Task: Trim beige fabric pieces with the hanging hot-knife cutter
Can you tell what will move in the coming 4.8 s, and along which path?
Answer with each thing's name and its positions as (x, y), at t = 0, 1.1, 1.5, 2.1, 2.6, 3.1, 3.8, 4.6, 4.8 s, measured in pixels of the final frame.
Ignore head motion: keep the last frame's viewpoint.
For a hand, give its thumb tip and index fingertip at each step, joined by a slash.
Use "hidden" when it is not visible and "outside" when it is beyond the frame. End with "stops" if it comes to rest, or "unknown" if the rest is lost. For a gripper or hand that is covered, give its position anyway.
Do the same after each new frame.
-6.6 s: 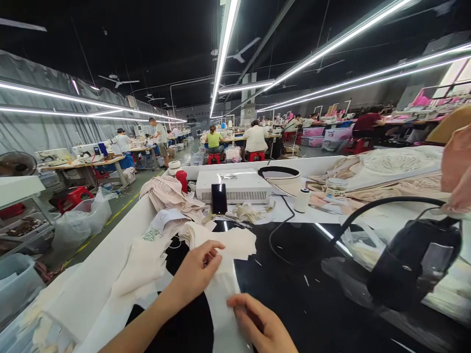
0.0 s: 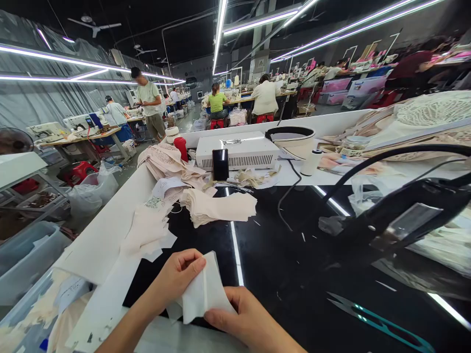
black hot-knife cutter: (401, 226) (401, 226) (401, 226) (401, 226) (362, 254) (332, 279) (325, 275) stops
beige fabric piece: (202, 289) (204, 263) (207, 264) stops
left hand: (208, 256)/(201, 273) (238, 294)/(237, 279) (233, 295)/(239, 281) (249, 309)/(248, 308) (244, 302)/(246, 313) (253, 300)/(255, 308) (251, 302)/(254, 307) (241, 306)/(249, 300) (241, 306)/(250, 300)
right hand: (204, 314)/(215, 322) (250, 239)/(234, 233) (255, 255)/(239, 249) (420, 288)/outside (338, 290)/(328, 230) (306, 312)/(297, 258) (296, 298)/(297, 254) stops

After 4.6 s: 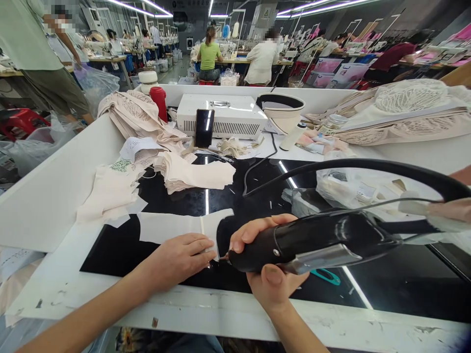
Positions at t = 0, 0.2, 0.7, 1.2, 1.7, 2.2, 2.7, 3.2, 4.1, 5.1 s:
black hot-knife cutter: (305, 244) (306, 243) (307, 241) (299, 239) (295, 236) (298, 241) (343, 215) (337, 214) (332, 218) (336, 225)
beige fabric piece: (182, 227) (182, 228) (182, 227) (181, 228) (181, 228) (182, 228) (185, 241) (177, 240) stops
left hand: (208, 260)/(216, 255) (208, 260)/(216, 255) (206, 260)/(215, 255) (206, 260)/(216, 255) (206, 259)/(216, 255) (209, 266)/(216, 257) (221, 266)/(228, 261) (231, 254)/(235, 246) (231, 254)/(235, 244) (217, 251)/(223, 249)
right hand: (265, 263)/(277, 219) (265, 261)/(276, 218) (268, 258)/(275, 217) (261, 251)/(270, 217) (256, 249)/(267, 215) (261, 259)/(275, 217) (298, 219)/(312, 203) (285, 220)/(304, 213) (282, 220)/(296, 212) (284, 229)/(300, 220)

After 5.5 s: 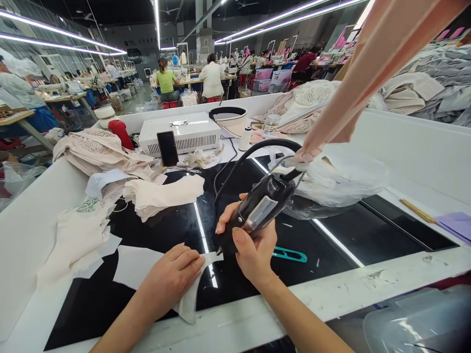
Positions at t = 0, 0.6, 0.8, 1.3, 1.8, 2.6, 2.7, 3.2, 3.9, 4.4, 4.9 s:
black hot-knife cutter: (259, 208) (253, 204) (252, 206) (250, 215) (260, 214) (264, 232) (264, 233) (268, 242) (236, 221) (226, 216) (226, 222)
left hand: (200, 267)/(206, 261) (200, 267)/(206, 260) (200, 266)/(207, 261) (200, 267)/(207, 260) (200, 267)/(207, 260) (185, 273)/(198, 261) (184, 274)/(198, 265) (201, 285)/(203, 267) (206, 296)/(205, 270) (207, 297)/(205, 271) (198, 297)/(201, 274)
right hand: (232, 226)/(241, 205) (225, 220)/(234, 205) (226, 219)/(236, 204) (224, 233)/(232, 211) (235, 230)/(242, 208) (234, 246)/(244, 222) (234, 247)/(245, 224) (233, 255)/(246, 239) (211, 235)/(221, 223) (199, 231)/(211, 223) (201, 239)/(214, 219)

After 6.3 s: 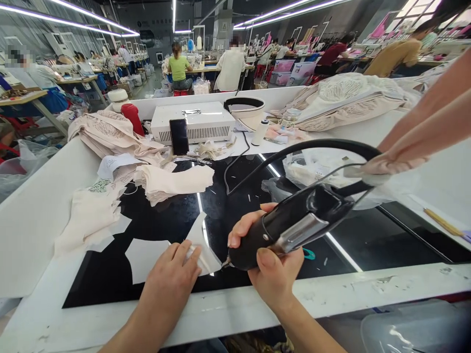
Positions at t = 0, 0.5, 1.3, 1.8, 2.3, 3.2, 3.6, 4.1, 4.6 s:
black hot-knife cutter: (291, 226) (278, 230) (280, 234) (269, 219) (268, 214) (272, 230) (273, 232) (267, 222) (256, 215)
beige fabric piece: (175, 253) (176, 257) (175, 256) (174, 255) (173, 256) (181, 264) stops
left hand: (193, 262)/(199, 247) (193, 264)/(193, 251) (208, 276)/(217, 266) (201, 273)/(216, 267) (200, 273)/(216, 266) (201, 270)/(208, 262) (200, 275)/(211, 264) stops
right hand: (256, 243)/(262, 209) (248, 247)/(255, 214) (250, 250)/(257, 217) (244, 236)/(251, 205) (235, 227)/(244, 202) (239, 245)/(248, 213) (239, 246)/(248, 215) (236, 235)/(246, 206) (224, 225)/(236, 203)

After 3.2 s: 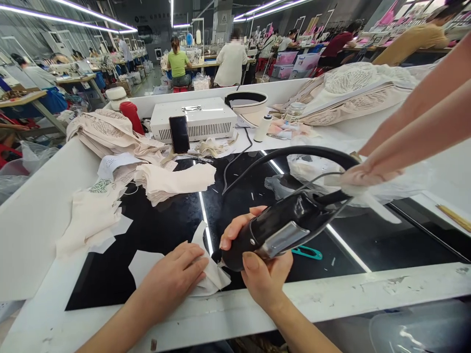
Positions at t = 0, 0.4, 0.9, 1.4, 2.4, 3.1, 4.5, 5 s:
black hot-knife cutter: (277, 230) (278, 232) (271, 222) (258, 214) (264, 224) (266, 215) (254, 197) (310, 177)
beige fabric piece: (184, 265) (183, 265) (185, 265) (185, 265) (190, 279) (190, 276) (195, 253) (184, 251)
left hand: (204, 271)/(211, 263) (204, 276)/(214, 265) (204, 276)/(214, 264) (205, 278)/(215, 264) (176, 252)/(209, 250) (187, 256)/(210, 259) (199, 256)/(213, 250) (202, 240)/(204, 243)
right hand: (244, 249)/(253, 214) (243, 250)/(253, 216) (240, 239)/(251, 207) (227, 228)/(240, 204) (235, 243)/(247, 214) (235, 229)/(247, 202) (224, 204)/(237, 186) unknown

